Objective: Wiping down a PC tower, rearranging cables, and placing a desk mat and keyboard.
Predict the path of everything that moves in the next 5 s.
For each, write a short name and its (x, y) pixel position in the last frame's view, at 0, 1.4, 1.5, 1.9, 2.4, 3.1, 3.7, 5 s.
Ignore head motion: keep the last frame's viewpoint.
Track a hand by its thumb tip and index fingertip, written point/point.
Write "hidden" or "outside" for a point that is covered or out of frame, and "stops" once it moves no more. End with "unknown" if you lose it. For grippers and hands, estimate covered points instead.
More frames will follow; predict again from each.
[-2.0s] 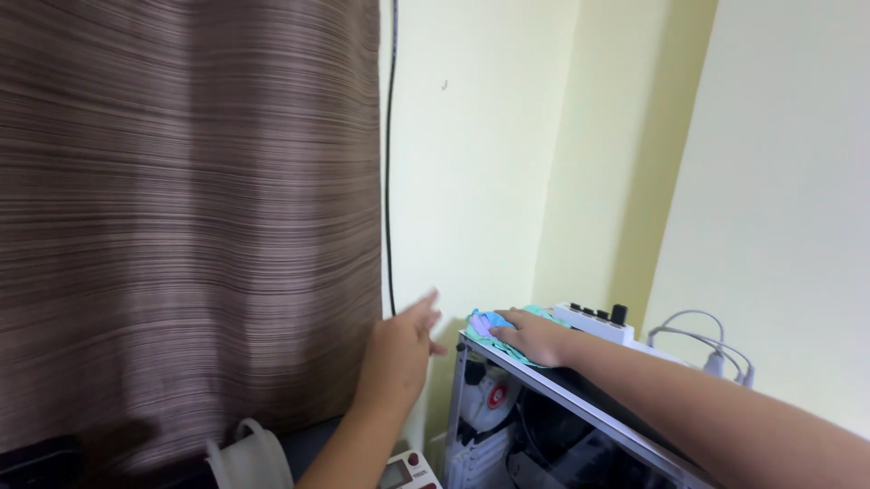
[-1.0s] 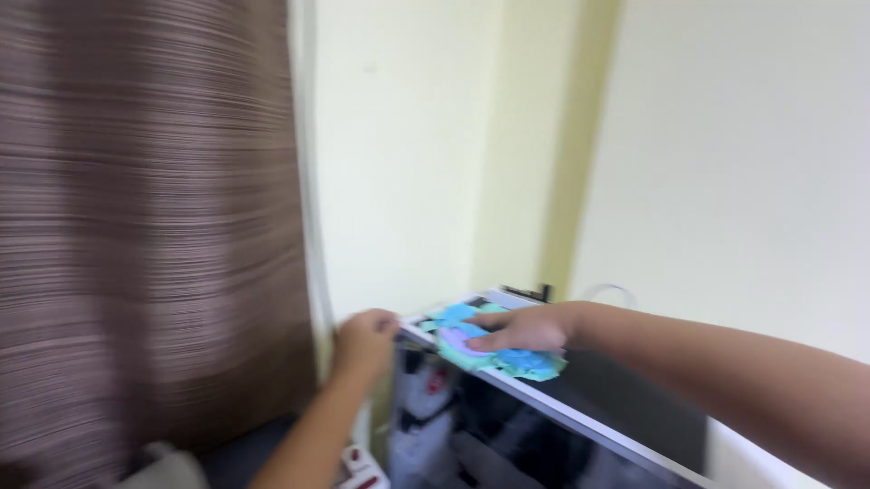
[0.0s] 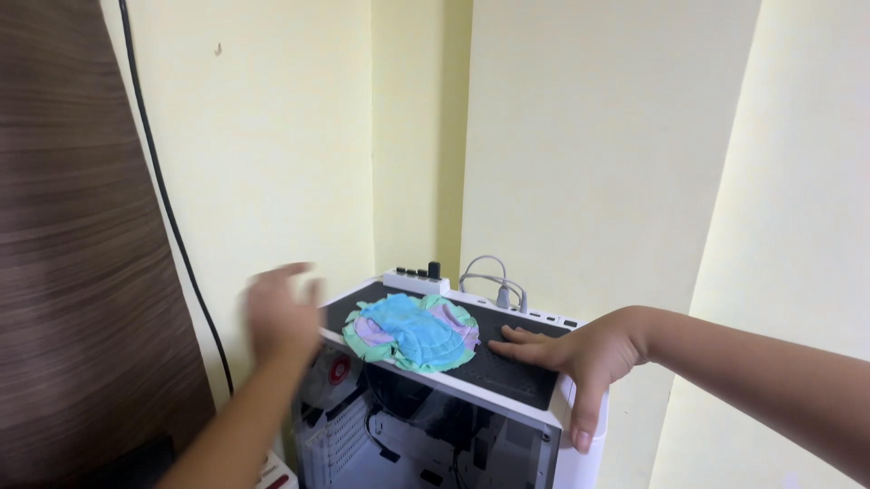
blue, green and purple cleaning cloth: (411, 331) (411, 331) (411, 331) (411, 331) (411, 331) (343, 285) (376, 311) (549, 324)
left hand: (319, 289)/(303, 275) (432, 316)/(407, 301) (428, 321)/(413, 302) (423, 336)/(415, 307) (405, 297)/(393, 283) (378, 279)/(338, 268) (355, 268)/(342, 271) (450, 317)/(442, 309)
right hand: (587, 444)/(499, 346) (327, 333)/(312, 322) (322, 333)/(305, 322) (310, 326)/(308, 323) (358, 255)/(349, 260) (352, 333)/(333, 310) (372, 324)/(354, 304) (486, 337)/(494, 317)

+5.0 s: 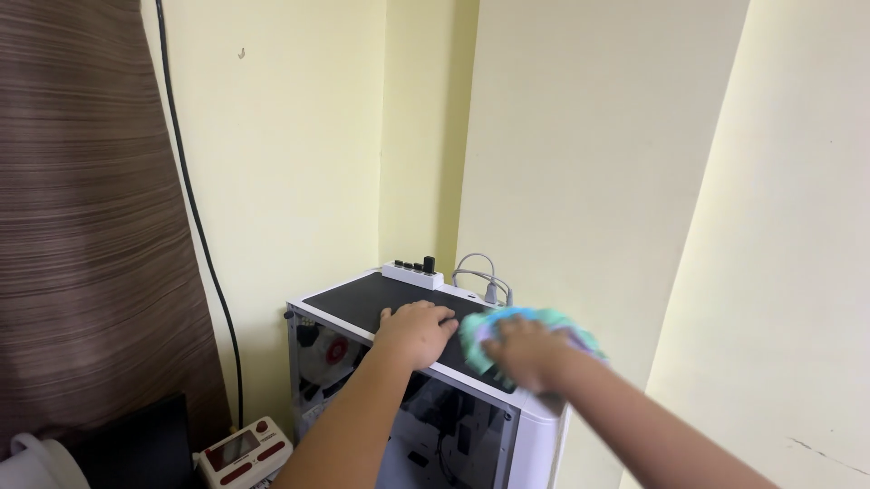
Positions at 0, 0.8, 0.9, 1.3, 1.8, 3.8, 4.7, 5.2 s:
blue, green and purple cleaning cloth: (530, 337) (547, 414) (561, 404) (565, 410) (581, 450) hidden (396, 371) (395, 395)
left hand: (453, 322)/(447, 313) (454, 293)/(449, 308) (464, 305)/(449, 308) (485, 332)/(453, 312) (480, 322)/(454, 314) (354, 301)/(374, 303) (358, 308)/(376, 304) (336, 295)/(353, 300)
right hand: (483, 343)/(494, 325) (499, 415)/(495, 366) (534, 398)/(525, 371) (551, 401)/(592, 363) (587, 412)/(572, 413) unknown

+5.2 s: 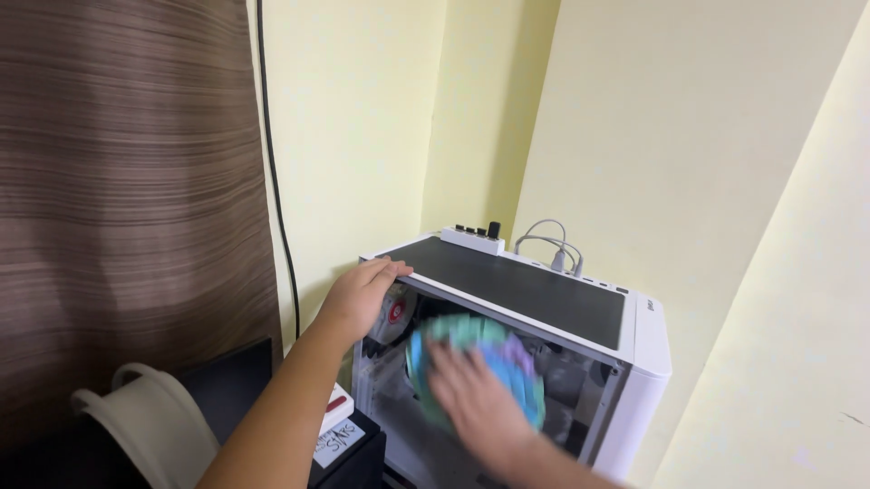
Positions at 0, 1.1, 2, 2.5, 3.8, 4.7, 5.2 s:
blue, green and purple cleaning cloth: (476, 369) (394, 353) (414, 343) (446, 417) (559, 357) (661, 338) (674, 375)
left hand: (392, 265)/(406, 272) (387, 258)/(406, 266) (405, 268)/(416, 269) (410, 266)/(422, 269) (417, 230)/(409, 268) (643, 350)/(600, 337) (659, 391)/(598, 343)
right hand: (451, 417)/(435, 375) (374, 386)/(355, 349) (388, 379)/(368, 347) (434, 458)/(406, 415) (513, 357)/(540, 338) (675, 322)/(654, 303) (676, 342)/(651, 317)

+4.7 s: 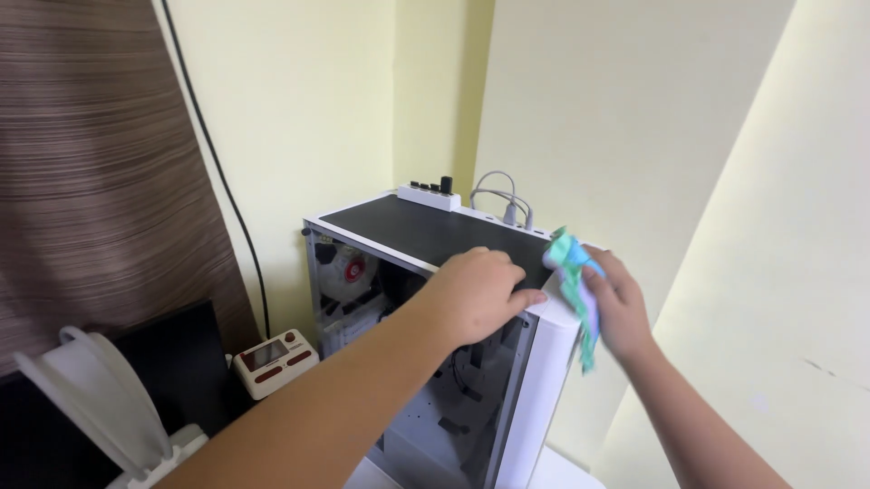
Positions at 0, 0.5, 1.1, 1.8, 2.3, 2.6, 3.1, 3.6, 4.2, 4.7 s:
blue, green and purple cleaning cloth: (574, 288) (581, 322) (584, 364) (588, 325) (590, 322) (521, 414) (541, 377) outside outside outside
left hand: (538, 299)/(507, 289) (551, 336)/(512, 295) (594, 355)/(518, 308) (586, 331)/(522, 289) (594, 329)/(527, 309) (592, 334)/(528, 299) (590, 335)/(534, 289) (592, 363)/(557, 274) outside outside
right hand: (583, 272)/(571, 255) (582, 291)/(567, 268) (580, 337)/(583, 310) (595, 311)/(576, 297) (595, 313)/(575, 297) (526, 413)/(571, 382) (519, 381)/(584, 349) outside (552, 477)/(525, 471) (569, 449)/(545, 441)

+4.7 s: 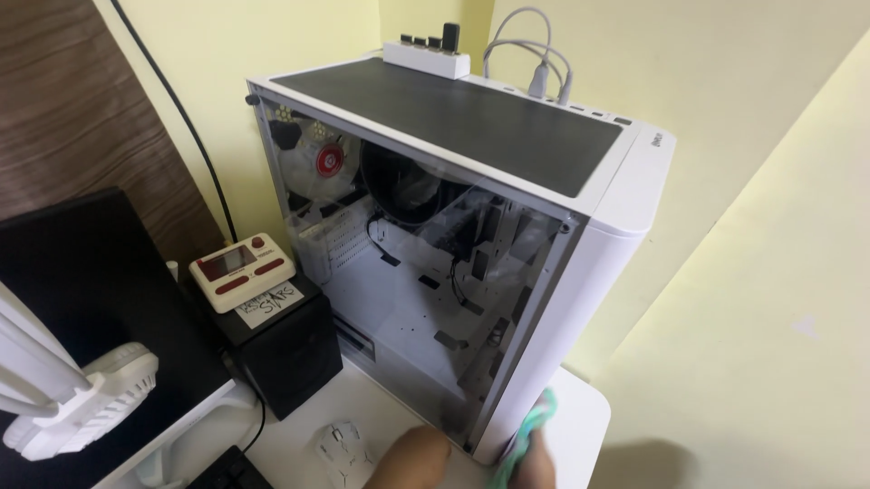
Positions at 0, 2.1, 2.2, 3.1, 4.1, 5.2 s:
blue, green and purple cleaning cloth: (527, 435) hidden (414, 417) (352, 138) (511, 218) (515, 172)

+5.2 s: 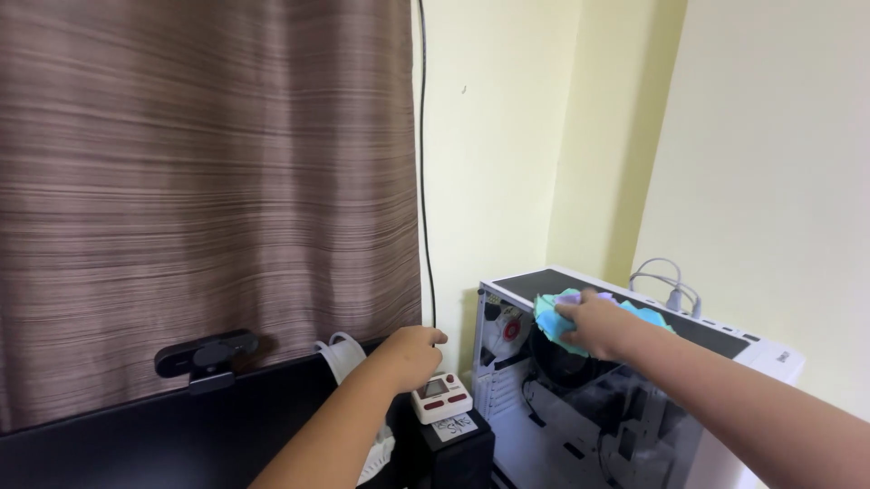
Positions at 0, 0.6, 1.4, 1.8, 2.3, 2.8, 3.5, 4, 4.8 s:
blue, green and purple cleaning cloth: (591, 321) (599, 326) (578, 345) (554, 326) (554, 310) (554, 310) (548, 280) (578, 275) (564, 276)
left hand: (430, 353)/(442, 336) (406, 356)/(428, 345) (390, 354)/(406, 339) (448, 333)/(456, 321) (533, 307)/(477, 275) (512, 279)/(467, 264) (458, 311)/(488, 307) (449, 323)/(484, 316) (500, 286)/(512, 286)
right hand: (565, 341)/(557, 307) (578, 345)/(577, 321) (601, 348)/(572, 328) (590, 343)/(556, 314) (623, 294)/(624, 284) (580, 336)/(559, 311) (562, 306)/(543, 280) (578, 295)/(574, 287) (553, 281)/(540, 266)

